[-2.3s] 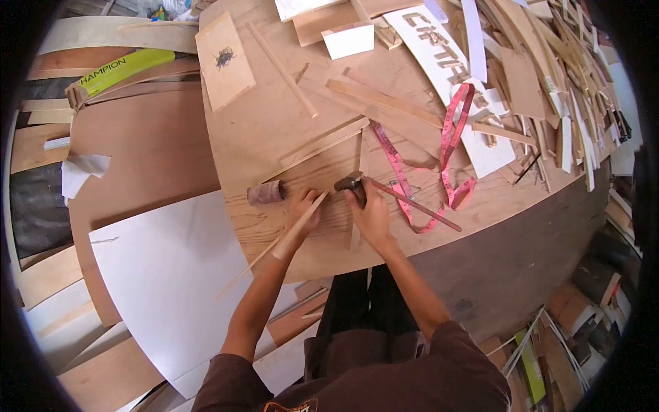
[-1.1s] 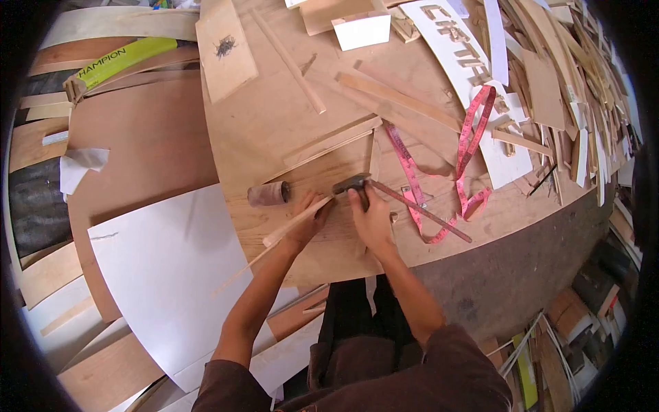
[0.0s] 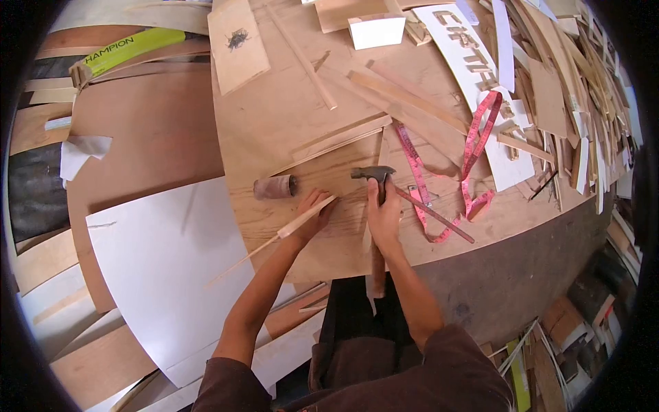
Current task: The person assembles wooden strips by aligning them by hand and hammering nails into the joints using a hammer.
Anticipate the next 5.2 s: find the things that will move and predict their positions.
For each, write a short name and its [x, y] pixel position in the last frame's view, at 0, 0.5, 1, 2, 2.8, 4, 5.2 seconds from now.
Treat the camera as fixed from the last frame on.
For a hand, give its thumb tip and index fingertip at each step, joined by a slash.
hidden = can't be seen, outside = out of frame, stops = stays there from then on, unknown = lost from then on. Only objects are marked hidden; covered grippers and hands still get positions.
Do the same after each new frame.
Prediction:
claw hammer with wooden handle: [379, 211] [395, 202] [407, 206] [406, 226] stops
L-shaped joined wooden strips: [290, 228] [291, 224] [288, 196] [91, 376] outside outside [246, 390]
right hand: [365, 183]/[370, 181] [386, 192]/[397, 172] [389, 193]/[387, 172] unknown

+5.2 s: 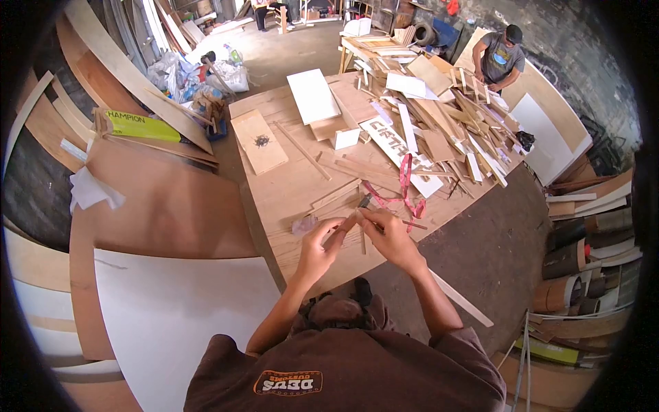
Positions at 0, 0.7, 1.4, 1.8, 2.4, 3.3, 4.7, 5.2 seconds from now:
L-shaped joined wooden strips: [371, 227] [382, 191] [337, 202] [319, 223] [335, 164] [323, 126] [335, 163] [338, 163]
left hand: [344, 235]/[342, 218] [360, 219]/[349, 196] [329, 218]/[332, 198] [323, 224]/[323, 212] [354, 150]/[351, 140] [322, 131]/[316, 122] [374, 161]/[373, 159] [380, 159]/[378, 155]
right hand: [363, 221]/[362, 208] [370, 140]/[375, 129] [374, 162]/[382, 145] [371, 188]/[373, 184] [360, 144]/[356, 140] [359, 160]/[357, 157] [380, 159]/[380, 152] [383, 156]/[383, 152]

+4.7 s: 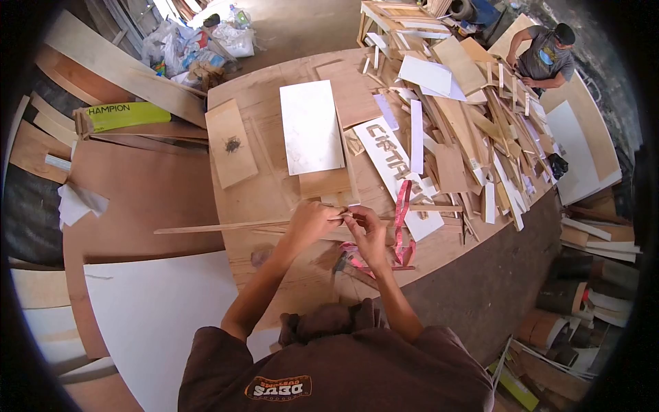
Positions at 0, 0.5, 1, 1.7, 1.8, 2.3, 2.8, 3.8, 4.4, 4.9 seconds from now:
L-shaped joined wooden strips: [283, 221] [287, 222] [295, 227] [295, 218] [296, 219] [298, 227] [291, 240] [297, 240] [300, 241] [276, 238]
left hand: [339, 219]/[340, 214] [346, 219]/[346, 212] [355, 220]/[356, 213] [351, 216]/[353, 207] [352, 218]/[351, 210] [359, 224]/[357, 216] [354, 226]/[355, 214] [353, 229]/[354, 219] [342, 222]/[341, 212] [251, 252]/[258, 247]
right hand: [346, 221]/[350, 208] [351, 216]/[354, 207] [365, 218]/[367, 206] [355, 217]/[362, 207] [355, 219]/[361, 210] [364, 220]/[367, 216] [356, 220]/[358, 214] [359, 226]/[359, 219] [348, 223]/[347, 206] [288, 248]/[275, 234]

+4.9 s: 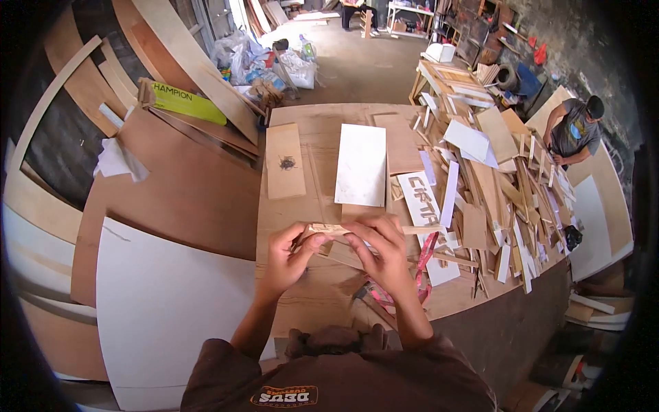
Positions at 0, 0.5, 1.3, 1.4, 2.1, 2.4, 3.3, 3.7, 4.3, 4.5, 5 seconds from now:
claw hammer with wooden handle: [378, 308] [378, 308] [378, 308] [378, 308] [378, 308] [378, 308] [375, 306] [414, 314] [427, 343] [418, 331] [430, 332]
L-shaped joined wooden strips: [345, 229] [345, 288] [388, 327] [385, 329] [281, 298] [275, 306] [310, 328] [320, 329] [325, 304] [311, 302] [339, 295]
left hand: [322, 235]/[326, 234] [325, 284]/[329, 290] [421, 307]/[420, 286] [416, 307]/[417, 289] [308, 295]/[318, 279] [313, 304]/[314, 291] [359, 323]/[353, 313] [398, 329]/[394, 319] [390, 315]/[395, 302] [379, 313]/[383, 298] [385, 335]/[373, 326]
right hand: [351, 241]/[347, 224] [362, 304]/[357, 290] [389, 315]/[408, 291] [389, 318]/[407, 292] [316, 321]/[346, 296] [364, 314]/[379, 297] [365, 307]/[376, 293] [405, 319]/[412, 306] [404, 327]/[422, 313] [396, 313]/[408, 303] [412, 312]/[423, 304]

